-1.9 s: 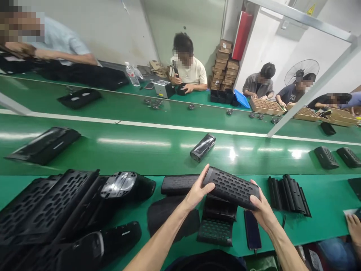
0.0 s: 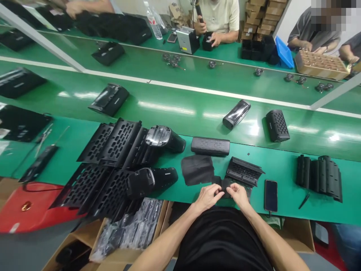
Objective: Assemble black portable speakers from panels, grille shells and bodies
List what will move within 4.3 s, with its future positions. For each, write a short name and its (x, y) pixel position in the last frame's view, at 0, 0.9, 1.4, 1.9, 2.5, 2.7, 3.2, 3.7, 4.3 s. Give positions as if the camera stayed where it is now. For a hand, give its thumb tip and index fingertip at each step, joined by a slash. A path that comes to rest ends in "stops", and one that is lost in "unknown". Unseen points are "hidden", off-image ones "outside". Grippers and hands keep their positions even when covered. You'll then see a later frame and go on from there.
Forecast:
curved black grille shell: (240, 191) (234, 195) (239, 192) (241, 191) (240, 190) (241, 189) (242, 185) (241, 181) (241, 180)
black mesh cloth sheet: (223, 187) (234, 197) (239, 194) (241, 192) (240, 191) (241, 190) (242, 187) (241, 182) (241, 181)
left hand: (222, 192)/(221, 192) (225, 186)/(222, 183) (227, 179)/(225, 177) (228, 177)/(226, 174) (224, 179)/(225, 172) (223, 178)/(224, 172) (223, 179)/(226, 170) (226, 175)/(228, 167) (225, 175)/(227, 166)
right hand: (226, 187)/(230, 191) (250, 190)/(252, 190) (260, 187)/(260, 186) (263, 184)/(261, 183) (263, 186)/(260, 177) (266, 184)/(262, 175) (265, 183)/(261, 177) (264, 179)/(259, 175) (263, 177)/(259, 174)

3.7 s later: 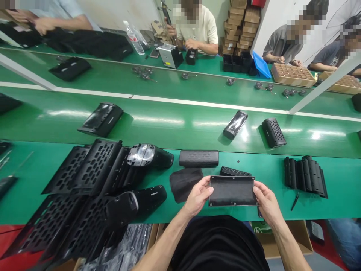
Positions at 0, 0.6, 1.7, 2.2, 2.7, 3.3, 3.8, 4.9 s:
black speaker body: (235, 124) (235, 124) (235, 124) (235, 124) (235, 124) (235, 124) (215, 98) hidden
curved black grille shell: (232, 190) (231, 190) (233, 186) (233, 187) (233, 182) (217, 174) (200, 150) (210, 163)
black mesh cloth sheet: (232, 192) (231, 191) (233, 188) (233, 188) (233, 182) (217, 174) (200, 150) hidden
left hand: (215, 188)/(217, 178) (214, 187)/(216, 177) (215, 184)/(217, 173) (213, 185)/(216, 173) (207, 170)/(215, 169) (210, 157)/(227, 165) (189, 140)/(213, 141) (202, 161)/(219, 143)
right hand: (253, 186)/(249, 182) (252, 184)/(249, 180) (253, 179)/(250, 179) (255, 176)/(252, 177) (253, 172)/(248, 173) (253, 125)/(249, 128) (231, 116)/(239, 113) (225, 165)/(230, 128)

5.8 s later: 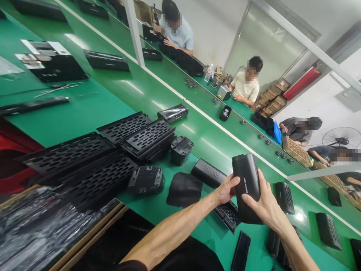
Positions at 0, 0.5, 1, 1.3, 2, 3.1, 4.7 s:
black speaker body: (248, 187) (252, 178) (264, 193) (263, 196) (244, 198) (242, 210) (244, 209)
curved black grille shell: (235, 181) (239, 181) (238, 190) (237, 195) (236, 212) (240, 218) (245, 214)
left hand: (240, 178)/(246, 175) (241, 171)/(242, 168) (241, 181)/(253, 150) (237, 179)/(246, 155) (239, 210)/(242, 174) (224, 195)/(224, 179) (228, 188)/(226, 182)
right hand: (245, 190)/(259, 168) (244, 202)/(270, 192) (263, 217)/(279, 201) (277, 229)/(289, 201) (248, 213)/(250, 185) unknown

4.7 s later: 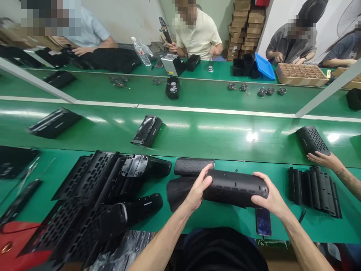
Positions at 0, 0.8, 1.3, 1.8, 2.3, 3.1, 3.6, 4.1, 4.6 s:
black speaker body: (235, 188) (254, 141) stops
curved black grille shell: (234, 197) (254, 141) stops
curved black grille shell: (232, 191) (232, 191) (232, 191) (232, 191) (232, 191) (229, 202) (229, 200) stops
black mesh cloth sheet: (180, 193) (185, 190) (203, 201) (230, 196) (229, 199) (228, 204) (228, 202) stops
left hand: (208, 176)/(210, 166) (197, 196)/(198, 200) (205, 202)/(206, 205) (216, 188)/(215, 183) (216, 188)/(214, 187) (213, 195)/(210, 197) (214, 197)/(212, 194) (212, 199)/(211, 194) (209, 198)/(208, 195)
right hand: (252, 196)/(253, 175) (269, 149)/(271, 152) (205, 197)/(206, 200) (246, 195)/(246, 196) (245, 193)/(246, 195) (246, 196)/(247, 196) (247, 195)/(248, 196) (248, 194)/(248, 195) (246, 196)/(248, 194)

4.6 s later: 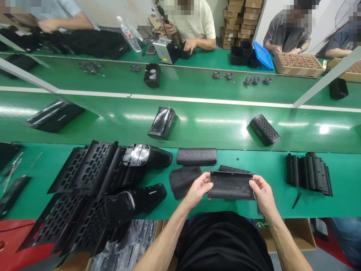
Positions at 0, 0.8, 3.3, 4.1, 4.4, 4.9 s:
black speaker body: (162, 122) (162, 122) (179, 99) (211, 190) (196, 201) (197, 202)
curved black grille shell: (231, 185) (230, 184) (175, 191) (213, 187) (208, 185) (210, 182)
black mesh cloth sheet: (231, 187) (230, 186) (175, 191) hidden hidden hidden
left hand: (215, 183)/(213, 181) (212, 182)/(214, 179) (157, 186)/(191, 181) (207, 195)/(228, 163) (203, 197)/(223, 162) (207, 193)/(219, 154)
right hand: (250, 180)/(250, 179) (250, 178)/(248, 176) (197, 102)/(199, 106) (234, 185)/(243, 148) (227, 187)/(233, 153) (230, 186)/(234, 152)

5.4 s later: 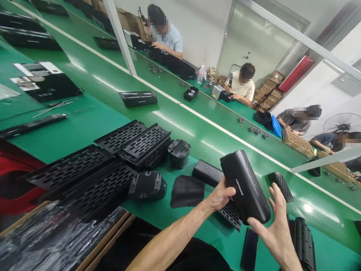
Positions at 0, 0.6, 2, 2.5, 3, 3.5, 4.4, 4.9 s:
black speaker body: (245, 186) (254, 193) (246, 200) (246, 205) (245, 206) (245, 205) (239, 207) (238, 211)
curved black grille shell: (234, 190) hidden hidden (243, 218) (241, 218) (241, 217) (236, 218) (235, 223)
left hand: (236, 191)/(239, 171) (230, 187)/(241, 152) (235, 207)/(233, 175) (231, 207)/(231, 179) (229, 204)/(230, 178) (226, 196)/(228, 173) (223, 200)/(224, 179) (222, 200)/(221, 184)
right hand: (246, 211)/(270, 184) (261, 218)/(275, 200) (252, 217)/(257, 191) (258, 224)/(268, 202) (261, 228)/(268, 202) (265, 232)/(265, 203) (258, 229)/(264, 204) (253, 233)/(262, 207)

